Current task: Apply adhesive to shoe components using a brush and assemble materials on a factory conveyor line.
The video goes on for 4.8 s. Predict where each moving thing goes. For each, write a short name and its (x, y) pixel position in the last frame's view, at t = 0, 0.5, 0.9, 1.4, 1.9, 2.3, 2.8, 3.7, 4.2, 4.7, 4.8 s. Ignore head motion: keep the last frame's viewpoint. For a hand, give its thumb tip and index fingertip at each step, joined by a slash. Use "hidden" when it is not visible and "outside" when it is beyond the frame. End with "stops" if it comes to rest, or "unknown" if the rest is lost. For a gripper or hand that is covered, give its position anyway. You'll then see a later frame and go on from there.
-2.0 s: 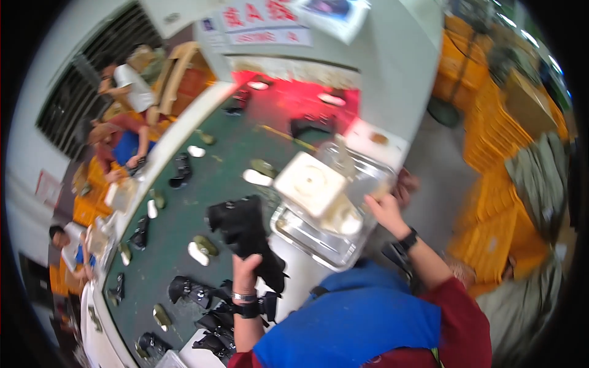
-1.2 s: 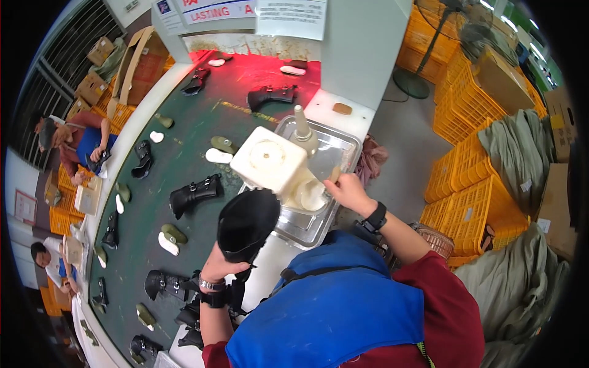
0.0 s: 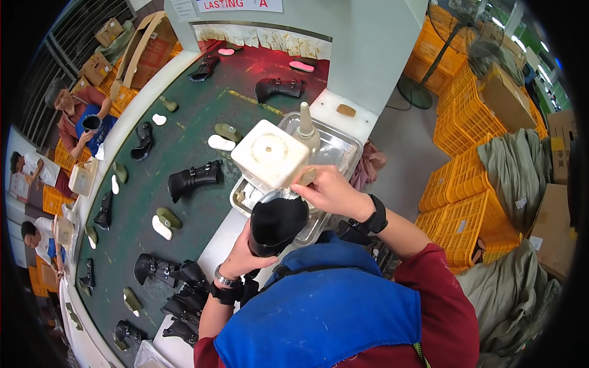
wooden-handled glue brush: (302, 181) (296, 176) (297, 176) (288, 189) (288, 189) (280, 212) (285, 186) (329, 159) (297, 154) (248, 221) (253, 218)
black buckled boot upper: (277, 224) (270, 221) (264, 221) (251, 219) (243, 221) (237, 222) (239, 221) (193, 235) (231, 248) (262, 256) (262, 257)
left hand: (277, 261)/(268, 213) (277, 242)/(255, 209) (272, 241)/(252, 211) (262, 238)/(240, 210) (255, 238)/(233, 214) (246, 237)/(227, 215) (249, 240)/(228, 218) (175, 237)/(192, 217) (217, 269)/(225, 230) (246, 276)/(254, 239) (248, 278)/(255, 240)
right hand: (295, 188)/(298, 184) (289, 184)/(294, 183) (286, 185)/(288, 185) (278, 195)/(282, 193) (274, 196)/(274, 197) (268, 222)/(271, 221) (278, 190)/(276, 189) (324, 155)/(317, 158) (286, 160)/(284, 163) (241, 235)/(244, 229) (248, 232)/(251, 226)

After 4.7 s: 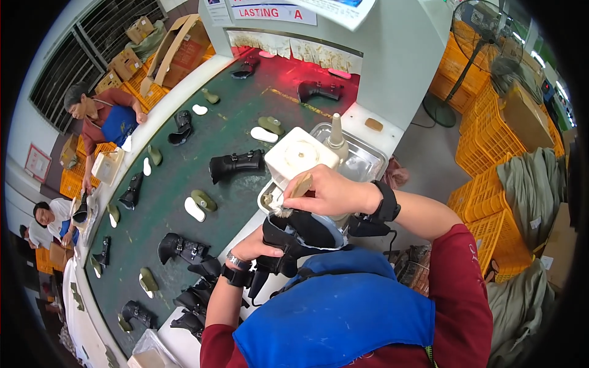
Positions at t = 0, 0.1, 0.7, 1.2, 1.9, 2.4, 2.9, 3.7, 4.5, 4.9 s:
wooden-handled glue brush: (296, 193) (300, 193) (294, 190) (321, 189) (345, 178) (311, 207) (321, 189) (315, 212) (283, 234) (252, 261)
black buckled boot upper: (299, 237) (299, 238) (297, 241) (294, 242) (248, 207) (257, 216) (257, 216) (230, 228) (207, 239) (198, 270)
left hand: (282, 255)/(292, 222) (284, 257)/(292, 223) (285, 261)/(292, 229) (283, 263)/(290, 234) (265, 231)/(227, 206) (259, 234)/(250, 222) (264, 237)/(244, 217) (209, 230)/(225, 209) (207, 220)/(226, 216) (176, 258)/(197, 249)
right hand: (289, 205)/(290, 201) (294, 205)/(296, 201) (290, 205)/(294, 202) (314, 201)/(320, 199) (340, 174)/(334, 180) (298, 213)/(298, 211) (308, 191)/(305, 192) (303, 212)/(304, 209) (278, 234)/(285, 236) (247, 260)/(261, 258)

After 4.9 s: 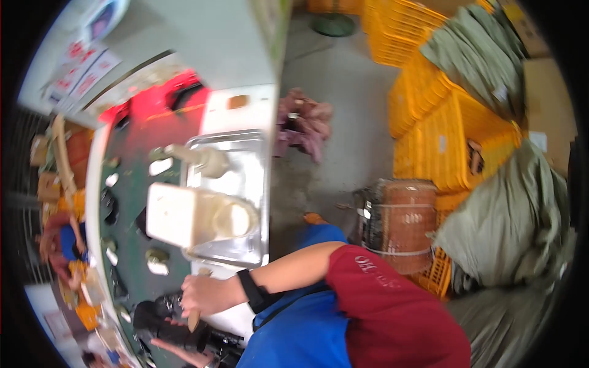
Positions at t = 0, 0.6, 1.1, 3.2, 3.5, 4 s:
wooden-handled glue brush: (195, 308) (211, 325) (199, 306) (200, 304) (201, 303) (196, 299)
black buckled boot upper: (175, 329) (183, 342) (167, 342) outside outside outside
left hand: (153, 331)/(164, 313) (191, 336)/(183, 339) (199, 334)/(190, 324) (203, 350)/(199, 342) (206, 358)/(202, 351) (204, 360)/(199, 353)
right hand: (191, 310)/(201, 302) (214, 335)/(205, 321) (199, 317)/(200, 311) (200, 309)/(203, 306) (199, 308)/(207, 302) (193, 300)/(194, 299)

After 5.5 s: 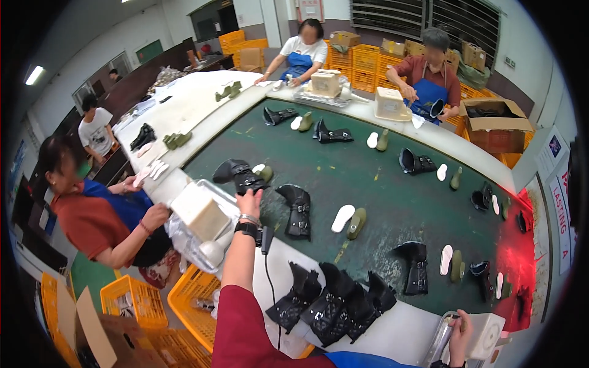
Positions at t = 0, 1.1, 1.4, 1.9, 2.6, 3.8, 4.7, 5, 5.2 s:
wooden-handled glue brush: (452, 321) (454, 345) outside outside (455, 351) (449, 346) (474, 345) outside outside
black buckled boot upper: (239, 176) (232, 186) stops
black buckled boot upper: (294, 299) (294, 299) (294, 299) (276, 288) (444, 328) (461, 322) (426, 345) (424, 340) (428, 338)
left hand: (253, 190)/(244, 186) (348, 294)/(360, 270) (305, 277)/(291, 255) (288, 285)/(261, 269) (429, 352)/(449, 332) (438, 342)/(459, 302) (406, 362)/(425, 332) (403, 357)/(420, 325) (407, 354)/(418, 334)
right hand: (459, 319)/(459, 311) (453, 336)/(450, 342) outside (459, 367)/outside (448, 354)/(448, 344) (450, 343)/(463, 326) (475, 342)/(467, 341) (486, 366)/outside outside

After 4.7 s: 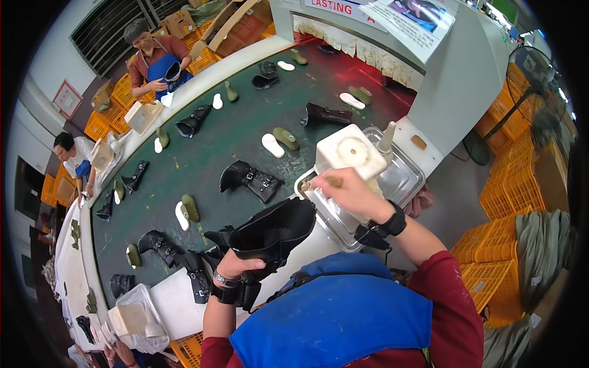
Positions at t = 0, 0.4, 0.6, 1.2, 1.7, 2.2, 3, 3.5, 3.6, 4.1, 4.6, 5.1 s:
wooden-handled glue brush: (324, 182) (397, 181) (394, 195) (380, 202) (386, 167) (326, 199) (302, 199) (304, 194) (304, 192) (306, 196) (295, 202) (288, 200)
black buckled boot upper: (271, 236) (272, 231) (269, 228) (265, 229) (296, 239) (288, 245) (274, 231) (270, 235) (271, 235) (261, 232) (254, 232) (248, 232)
left hand: (263, 267)/(265, 227) (265, 264)/(263, 224) (263, 259)/(265, 232) (260, 261)/(262, 233) (280, 270)/(289, 232) (275, 278)/(282, 233) (281, 256)/(255, 224) (276, 253)/(261, 232) (277, 254)/(261, 233) (265, 249)/(256, 230) (260, 249)/(253, 235) (254, 250)/(248, 236)
right hand: (316, 181)/(313, 188) (395, 166)/(390, 183) (389, 188)/(389, 196) (374, 203)/(380, 206) (380, 168)/(375, 172) (312, 210)/(312, 205) (295, 204)/(298, 202) (297, 199)/(299, 198) (295, 197)/(297, 195) (294, 200)/(294, 201) (285, 206)/(288, 204) (277, 203)/(280, 199)

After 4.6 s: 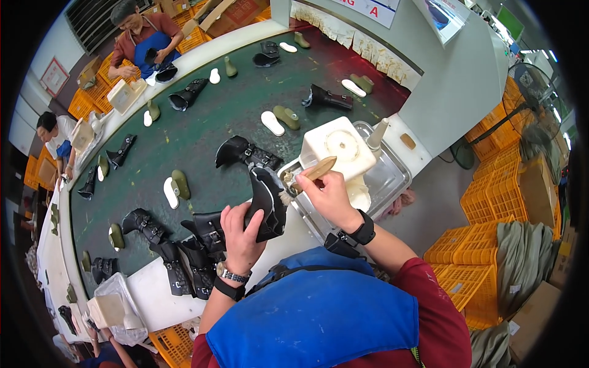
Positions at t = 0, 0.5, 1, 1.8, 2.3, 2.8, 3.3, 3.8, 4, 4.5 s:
wooden-handled glue brush: (308, 178) (304, 173) (301, 181) (299, 177) (372, 183) (359, 203) (334, 181) (274, 209) (277, 209) (283, 192)
black buckled boot upper: (262, 207) (255, 207) (250, 208) (246, 210) (235, 239) (214, 223) (233, 202) (230, 210) stops
left hand: (263, 227)/(261, 210) (257, 228)/(255, 212) (257, 229)/(241, 210) (253, 233)/(237, 215) (218, 240)/(240, 225) (215, 228)/(219, 214) (244, 226)/(221, 207) (232, 228)/(217, 212) (230, 227)/(214, 210) (237, 234)/(215, 210)
right hand: (298, 180)/(299, 179) (292, 175)/(294, 172) (294, 179)/(292, 181) (293, 173)/(291, 176) (367, 179)/(361, 184) (353, 204)/(361, 208) (331, 175)/(322, 182) (261, 215)/(264, 213) (263, 217)/(266, 217) (272, 193)/(272, 191)

